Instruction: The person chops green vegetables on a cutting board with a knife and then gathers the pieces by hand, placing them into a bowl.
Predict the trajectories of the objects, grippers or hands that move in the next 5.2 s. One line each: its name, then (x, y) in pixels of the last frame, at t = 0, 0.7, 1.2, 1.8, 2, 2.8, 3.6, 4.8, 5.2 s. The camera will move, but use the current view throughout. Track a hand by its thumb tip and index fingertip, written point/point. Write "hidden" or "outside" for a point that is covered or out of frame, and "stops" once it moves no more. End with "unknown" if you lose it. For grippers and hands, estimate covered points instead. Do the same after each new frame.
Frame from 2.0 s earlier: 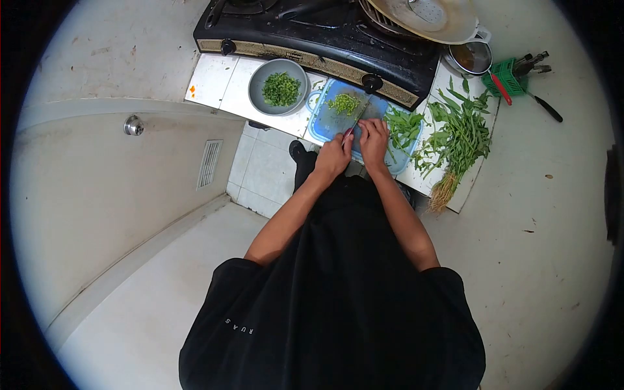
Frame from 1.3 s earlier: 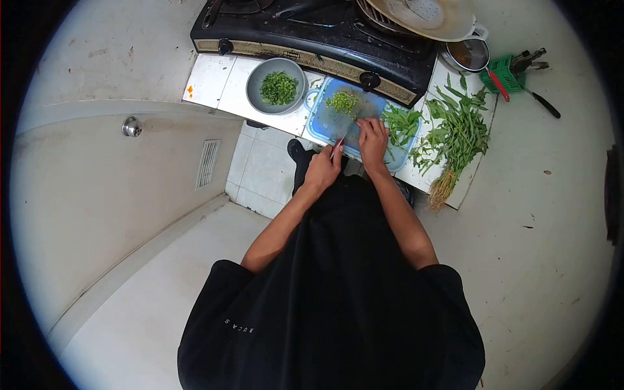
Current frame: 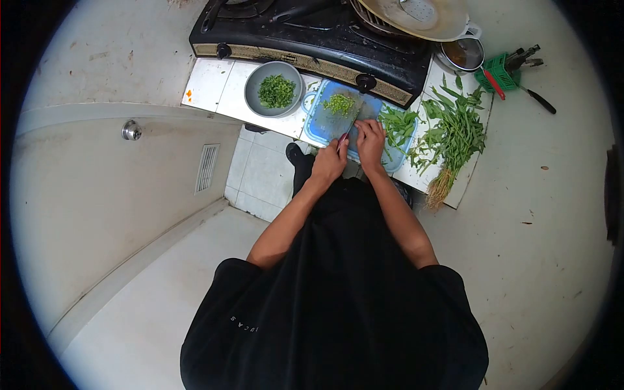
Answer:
small kitchen knife with pink handle: (348, 132) (342, 128) (347, 130) (342, 130) (345, 134) (340, 132) (348, 132) (341, 143) (343, 130)
left hand: (346, 138)/(338, 143) (339, 135)/(333, 140) (345, 137)/(338, 143) (341, 138)/(333, 143) (341, 143)/(334, 148) (337, 141)/(329, 147) (344, 143)/(336, 147) (338, 151)/(331, 156) (340, 138)/(333, 143)

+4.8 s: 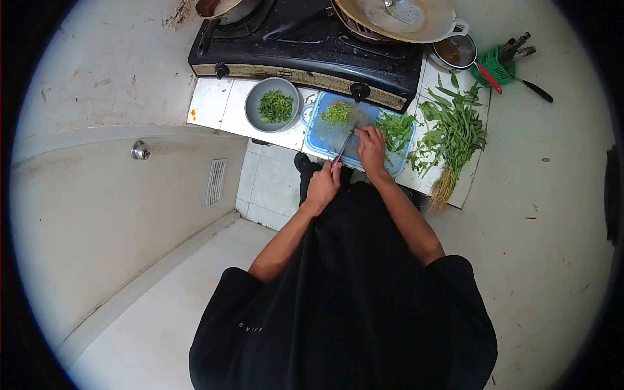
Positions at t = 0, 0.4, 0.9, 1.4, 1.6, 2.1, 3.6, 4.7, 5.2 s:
small kitchen knife with pink handle: (341, 152) (342, 140) (349, 138) (336, 140) (338, 143) (346, 136) (344, 146) (345, 139) (339, 141)
left hand: (338, 161)/(332, 165) (339, 147)/(334, 153) (346, 147)/(339, 153) (334, 150)/(328, 153) (335, 150)/(329, 156) (344, 146)/(338, 150) (341, 157)/(334, 161) (342, 147)/(335, 153) (339, 150)/(332, 156)

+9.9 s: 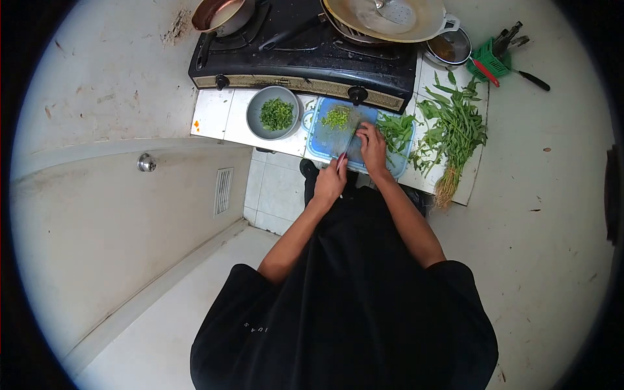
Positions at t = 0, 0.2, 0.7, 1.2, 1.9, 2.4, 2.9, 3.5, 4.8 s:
left hand: (345, 158)/(339, 164) (339, 158)/(333, 166) (344, 157)/(339, 164) (342, 164)/(335, 170) (345, 156)/(340, 163) (349, 152)/(344, 159) (337, 148)/(332, 155) (341, 156)/(336, 163) (343, 156)/(337, 162)
right hand: (360, 131)/(363, 121) (360, 131)/(362, 122) (362, 133)/(364, 123) (362, 132)/(363, 125) (360, 133)/(361, 123) (361, 134)/(360, 129) (355, 128)/(354, 121) (356, 132)/(355, 126) (358, 137)/(353, 131)

